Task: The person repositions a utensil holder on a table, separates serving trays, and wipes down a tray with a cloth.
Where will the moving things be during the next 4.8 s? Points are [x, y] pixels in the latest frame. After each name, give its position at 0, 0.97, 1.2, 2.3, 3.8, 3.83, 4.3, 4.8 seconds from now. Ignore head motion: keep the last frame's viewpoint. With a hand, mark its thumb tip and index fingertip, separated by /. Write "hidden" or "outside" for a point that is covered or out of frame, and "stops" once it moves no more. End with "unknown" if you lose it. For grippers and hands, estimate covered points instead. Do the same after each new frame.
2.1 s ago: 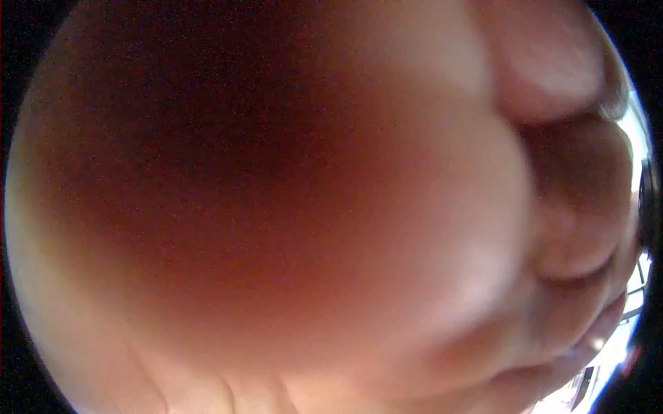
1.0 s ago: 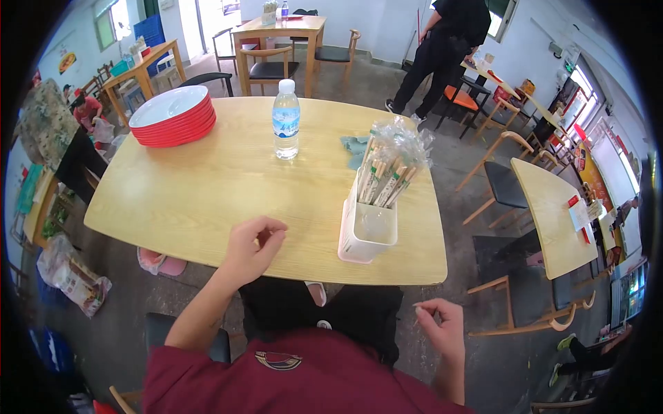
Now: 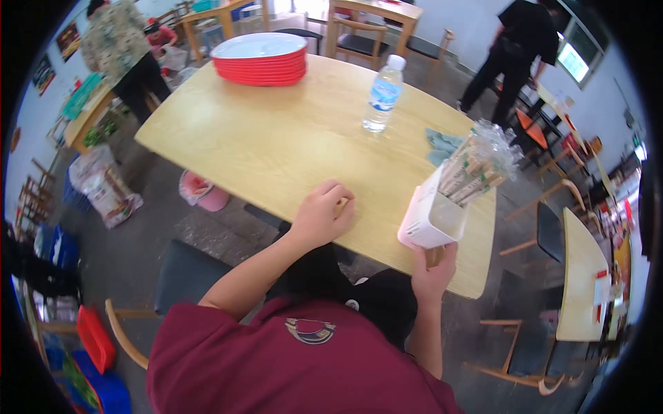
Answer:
pink and white utensil holder with wrapped chopsticks: [438, 205] [435, 233] [434, 218] [440, 202] stops
left hand: [351, 204]/[349, 200] [351, 205]/[357, 194] [353, 200]/[358, 189] [156, 258]/[157, 265] [223, 170]/[227, 147] [222, 172]/[227, 147] [225, 178]/[230, 153] [224, 173]/[231, 151]
right hand: [419, 248]/[444, 232] [400, 267]/[404, 250] [404, 255]/[409, 235] [409, 304]/[452, 304] [401, 275]/[403, 290] [401, 275]/[402, 289] [365, 297]/[372, 301] [430, 215]/[465, 230]

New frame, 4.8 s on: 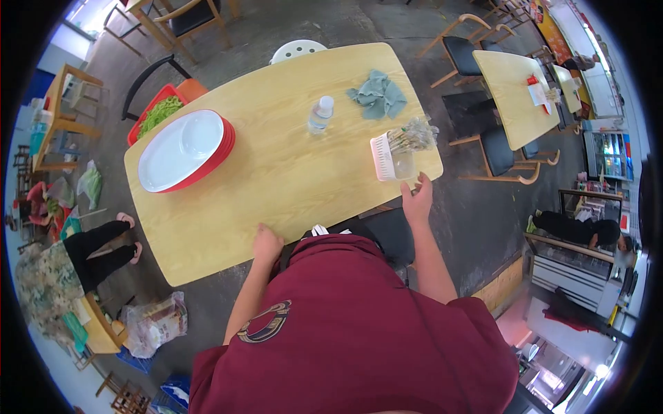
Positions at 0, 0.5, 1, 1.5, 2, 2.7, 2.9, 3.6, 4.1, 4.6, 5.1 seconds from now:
pink and white utensil holder with wrapped chopsticks: [397, 154] [393, 151] [365, 158] [301, 176] [295, 178] [278, 193] stops
left hand: [278, 239]/[259, 223] [277, 235]/[264, 230] [281, 231]/[272, 235] [302, 219]/[277, 182] [293, 212]/[270, 177] [273, 214]/[265, 179] stops
right hand: [403, 184]/[421, 174] [390, 169]/[412, 150] [360, 182]/[380, 163] [299, 207]/[310, 181] [311, 197]/[322, 172] [263, 174]/[269, 163] [269, 171]/[273, 165] [271, 171]/[277, 169] [271, 172]/[277, 169] [271, 171]/[277, 164] [270, 173]/[270, 153]

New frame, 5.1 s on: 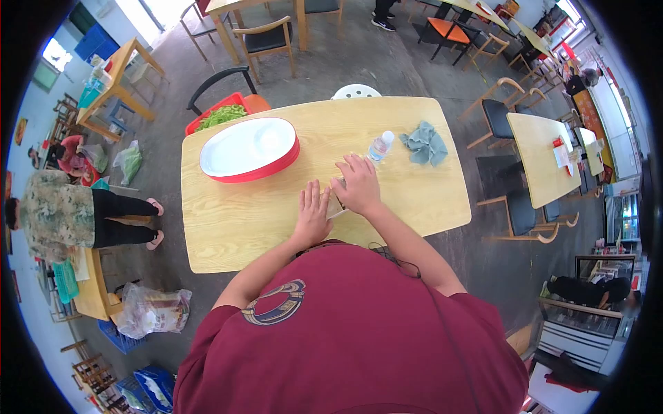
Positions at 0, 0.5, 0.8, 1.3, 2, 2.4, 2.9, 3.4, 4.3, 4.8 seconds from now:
pink and white utensil holder with wrapped chopsticks: [336, 203] [339, 188] [336, 165] [358, 132] [359, 131] [359, 131] [359, 131] [359, 131] [356, 141] [366, 162]
clear plastic water bottle: [380, 147] [380, 147] [380, 147] [380, 147] [380, 147] [380, 147] [380, 147] [380, 147] [395, 137] [372, 116]
left hand: [328, 219]/[326, 187] [327, 212]/[320, 181] [327, 186]/[320, 156] [346, 151]/[344, 122] [288, 181]/[277, 162] [209, 169]/[195, 172] [216, 173]/[208, 168] [224, 177]/[213, 172] [361, 158]/[344, 142] [386, 183]/[355, 161]
right hand: [337, 180]/[340, 164] [395, 194]/[404, 181] [401, 227]/[409, 216] [413, 250]/[419, 242] [393, 226]/[394, 222] [304, 167]/[310, 165] [285, 149]/[290, 139] [319, 168]/[330, 165] [386, 136]/[401, 129] [365, 123]/[372, 110]

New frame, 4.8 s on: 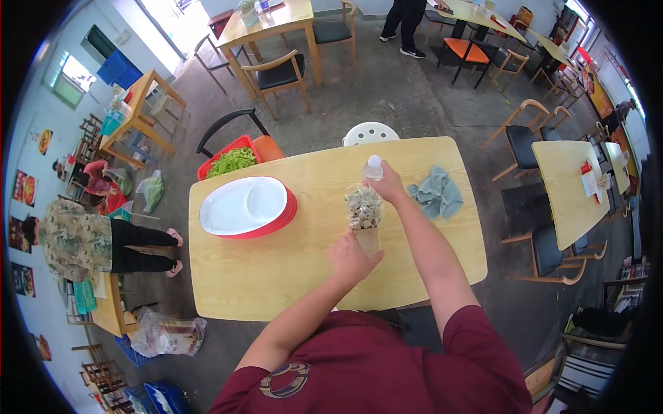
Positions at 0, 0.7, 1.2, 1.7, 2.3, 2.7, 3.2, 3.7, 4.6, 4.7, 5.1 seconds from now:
pink and white utensil holder with wrapped chopsticks: [365, 225] [374, 221] [373, 221] [377, 225] [384, 216] [372, 215] [377, 229] [372, 237] [377, 216] stops
left hand: [381, 254]/[347, 229] [374, 254]/[358, 203] [375, 256]/[362, 219] [377, 274]/[368, 245] [336, 283]/[329, 270] [313, 292]/[308, 282] [309, 293]/[304, 283] [332, 287]/[329, 274] [289, 295]/[285, 287] stops
right hand: [363, 181]/[372, 163] [373, 261]/[388, 227] [364, 261]/[382, 228] [372, 254]/[391, 226] [405, 230]/[403, 200] [397, 222]/[388, 195] [381, 261]/[397, 232] [358, 267]/[389, 248] [405, 221]/[396, 191] [405, 221]/[397, 190] [397, 219]/[406, 191]

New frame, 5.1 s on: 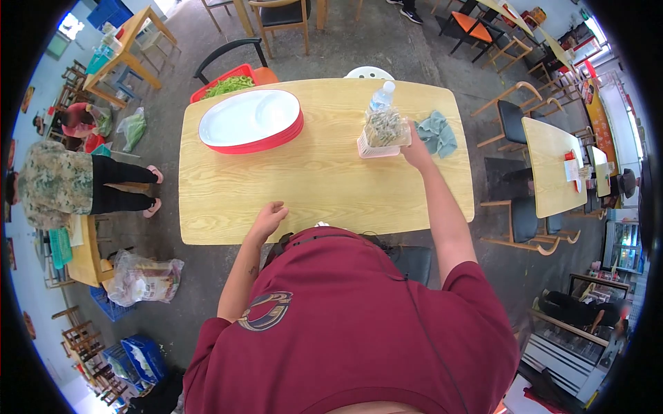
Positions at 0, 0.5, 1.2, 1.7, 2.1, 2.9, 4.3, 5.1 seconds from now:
stack of red and white oval trays: [253, 125] [253, 125] [250, 124] [249, 124] [259, 128] [283, 133] stops
single white oval tray with red rim: [250, 118] [250, 118] [251, 118] [252, 119] [265, 123] [285, 133] [269, 171] [304, 198]
gray-green cloth: [436, 134] [436, 134] [436, 134] [436, 134] [436, 134] [436, 134] [432, 131] [421, 178]
left hand: [287, 209]/[282, 204] [232, 171]/[224, 164] [211, 133]/[202, 135] [212, 136]/[207, 135] [222, 141]/[214, 137] [242, 151]/[231, 140] [228, 208]/[216, 200] [263, 219]/[254, 207]
right hand: [402, 144]/[412, 120] [370, 190]/[369, 190] [310, 167]/[316, 166] [284, 112]/[295, 110] [302, 120]/[309, 119] [337, 172]/[341, 168] [422, 145]/[432, 134] [424, 185]/[429, 179]

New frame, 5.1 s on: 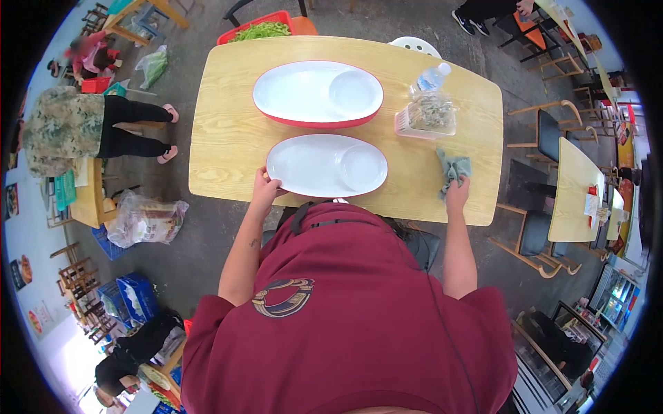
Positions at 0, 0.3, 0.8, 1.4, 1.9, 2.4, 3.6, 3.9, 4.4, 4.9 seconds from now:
gray-green cloth: [453, 171] [437, 174] [372, 165] [365, 165] [369, 169] [369, 169] [350, 175] [362, 172] [347, 165] [364, 168]
left hand: [280, 182]/[271, 167] [281, 176]/[275, 162] [290, 175]/[276, 149] [315, 186]/[305, 149] stops
right hand: [453, 179]/[460, 174] [439, 186]/[441, 181] [385, 170]/[388, 164] [361, 165]/[369, 161] [146, 346]/[212, 341] [223, 358]/[246, 322] [351, 176]/[350, 164] [367, 175]/[370, 163] [347, 166]/[352, 154] [369, 172]/[374, 162]

